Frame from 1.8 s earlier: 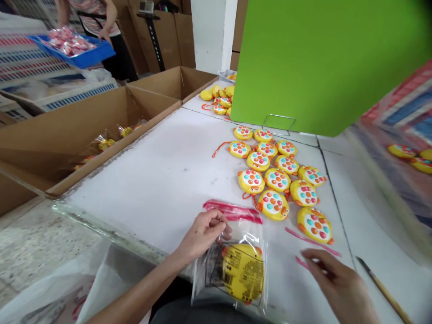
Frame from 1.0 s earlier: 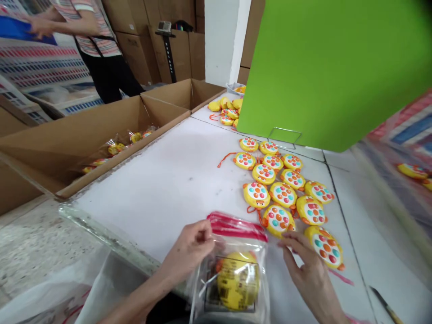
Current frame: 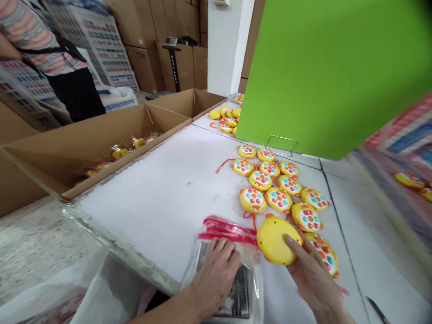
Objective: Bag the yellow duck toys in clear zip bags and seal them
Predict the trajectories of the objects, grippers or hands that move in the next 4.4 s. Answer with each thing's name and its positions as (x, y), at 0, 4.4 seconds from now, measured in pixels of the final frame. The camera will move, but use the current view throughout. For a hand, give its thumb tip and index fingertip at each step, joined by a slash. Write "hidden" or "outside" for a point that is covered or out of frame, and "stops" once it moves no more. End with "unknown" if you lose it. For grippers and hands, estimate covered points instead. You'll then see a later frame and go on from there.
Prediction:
yellow duck toy: (278, 240) (219, 307)
clear zip bag: (229, 283) (214, 306)
left hand: (236, 263)/(238, 266) (219, 248)/(222, 252)
right hand: (288, 235)/(287, 222) (229, 281)/(227, 259)

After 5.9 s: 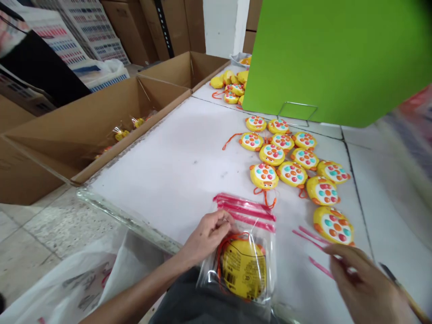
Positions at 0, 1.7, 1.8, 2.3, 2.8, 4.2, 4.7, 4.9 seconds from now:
yellow duck toy: (333, 226) hidden (313, 203) (263, 253) (252, 223) (249, 280) (250, 279) (253, 274)
clear zip bag: hidden (243, 256) (243, 256) (243, 261) (245, 269) (243, 277) (243, 280) (247, 271)
pink seal backing strip: hidden hidden hidden hidden hidden (245, 234) (242, 230) (307, 242)
left hand: (234, 224)/(235, 228) (247, 246)/(249, 240) (247, 244)/(246, 244) (244, 242)/(251, 225) (248, 249)/(248, 251) (238, 237)/(242, 246) (238, 235)/(243, 248) (235, 231)/(237, 239)

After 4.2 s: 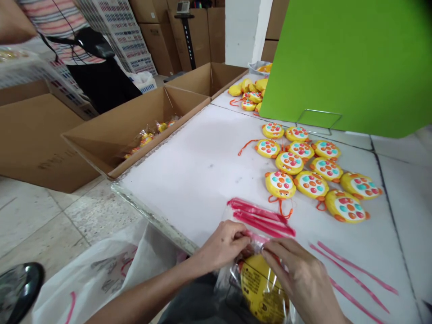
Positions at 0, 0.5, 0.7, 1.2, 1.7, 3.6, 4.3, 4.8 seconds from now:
yellow duck toy: (262, 288) (263, 287) (266, 282) (266, 278) (265, 282) hidden hidden hidden
yellow duck toy: (280, 184) (280, 184) (280, 184) (280, 184) (280, 184) (272, 176) (303, 255) (323, 264)
clear zip bag: (255, 283) (256, 287) (259, 278) (259, 276) (261, 279) hidden hidden hidden
clear zip bag: hidden hidden hidden hidden hidden (261, 247) (259, 273) (260, 277)
pink seal backing strip: (259, 240) (256, 235) (327, 258) hidden hidden hidden hidden hidden
left hand: (252, 242)/(255, 251) (252, 240)/(256, 254) (248, 235)/(250, 244) (251, 238)/(253, 242) (241, 239)/(244, 247) (269, 252)/(267, 244) (264, 250)/(269, 247) (259, 249)/(261, 253)
right hand: (266, 252)/(261, 250) (264, 235)/(263, 242) (356, 263)/(360, 264) (294, 261)/(289, 251) (305, 268)/(308, 278) (279, 171)/(283, 163) (319, 254)/(313, 238) (336, 269)/(326, 253)

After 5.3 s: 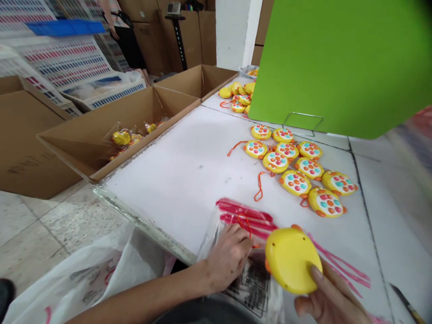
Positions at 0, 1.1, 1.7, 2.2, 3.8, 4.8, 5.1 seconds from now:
yellow duck toy: hidden (253, 280) (246, 288) (253, 276) (105, 114) hidden hidden
yellow duck toy: (326, 202) (326, 202) (326, 202) (326, 202) (326, 202) (305, 214) (289, 247)
clear zip bag: (247, 277) (242, 281) (240, 284) (247, 271) (106, 114) hidden hidden
clear zip bag: hidden hidden hidden hidden (245, 258) (249, 265) (249, 267)
pink seal backing strip: hidden (258, 236) (242, 229) (330, 271) hidden hidden hidden
left hand: (252, 248)/(256, 251) (239, 225)/(240, 234) (238, 238)/(241, 251) (236, 231)/(238, 238) (207, 210)/(213, 200) (255, 247)/(259, 247) (253, 247)/(257, 241)

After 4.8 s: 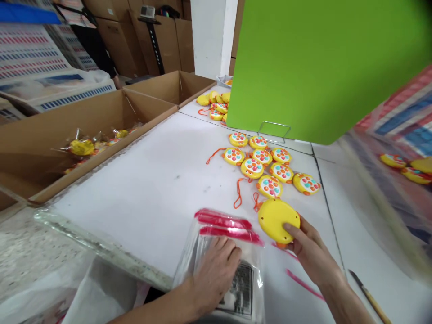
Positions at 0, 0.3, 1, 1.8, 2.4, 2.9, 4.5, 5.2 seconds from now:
yellow duck toy: (279, 221) (266, 255) (239, 244) (224, 304) (224, 306) (233, 291) hidden hidden
yellow duck toy: (269, 186) (269, 186) (269, 186) (269, 186) (269, 186) (269, 186) (266, 186) (264, 229)
clear zip bag: (229, 281) (229, 284) (225, 295) (216, 301) (216, 303) (220, 287) hidden hidden
pink seal backing strip: hidden hidden hidden (234, 248) (222, 241) (297, 245) hidden hidden
left hand: (236, 259)/(240, 258) (234, 260)/(237, 253) (233, 273)/(235, 271) (219, 240)/(219, 250) (218, 252)/(222, 263) (218, 245)/(221, 252) unknown
right hand: (286, 222)/(280, 215) (275, 255)/(271, 236) (246, 252)/(248, 231) (235, 268)/(231, 278) (225, 251)/(219, 250) (314, 245)/(317, 247) (265, 193)/(262, 175) (270, 235)/(267, 213)

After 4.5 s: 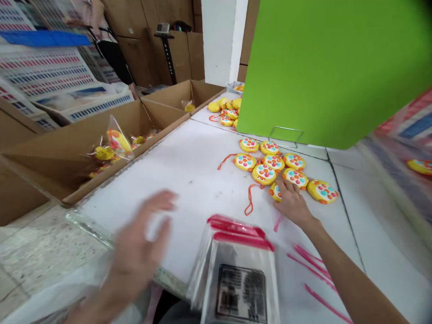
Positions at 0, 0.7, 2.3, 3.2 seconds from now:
yellow duck toy: (279, 192) (278, 236) (241, 303) (237, 299)
clear zip bag: (241, 286) (241, 287) (237, 304) (238, 294)
pink seal backing strip: hidden hidden (251, 252) (261, 244)
right hand: (278, 200)/(275, 181) (286, 245)/(282, 221) (252, 274)/(246, 278) (273, 239)/(272, 238)

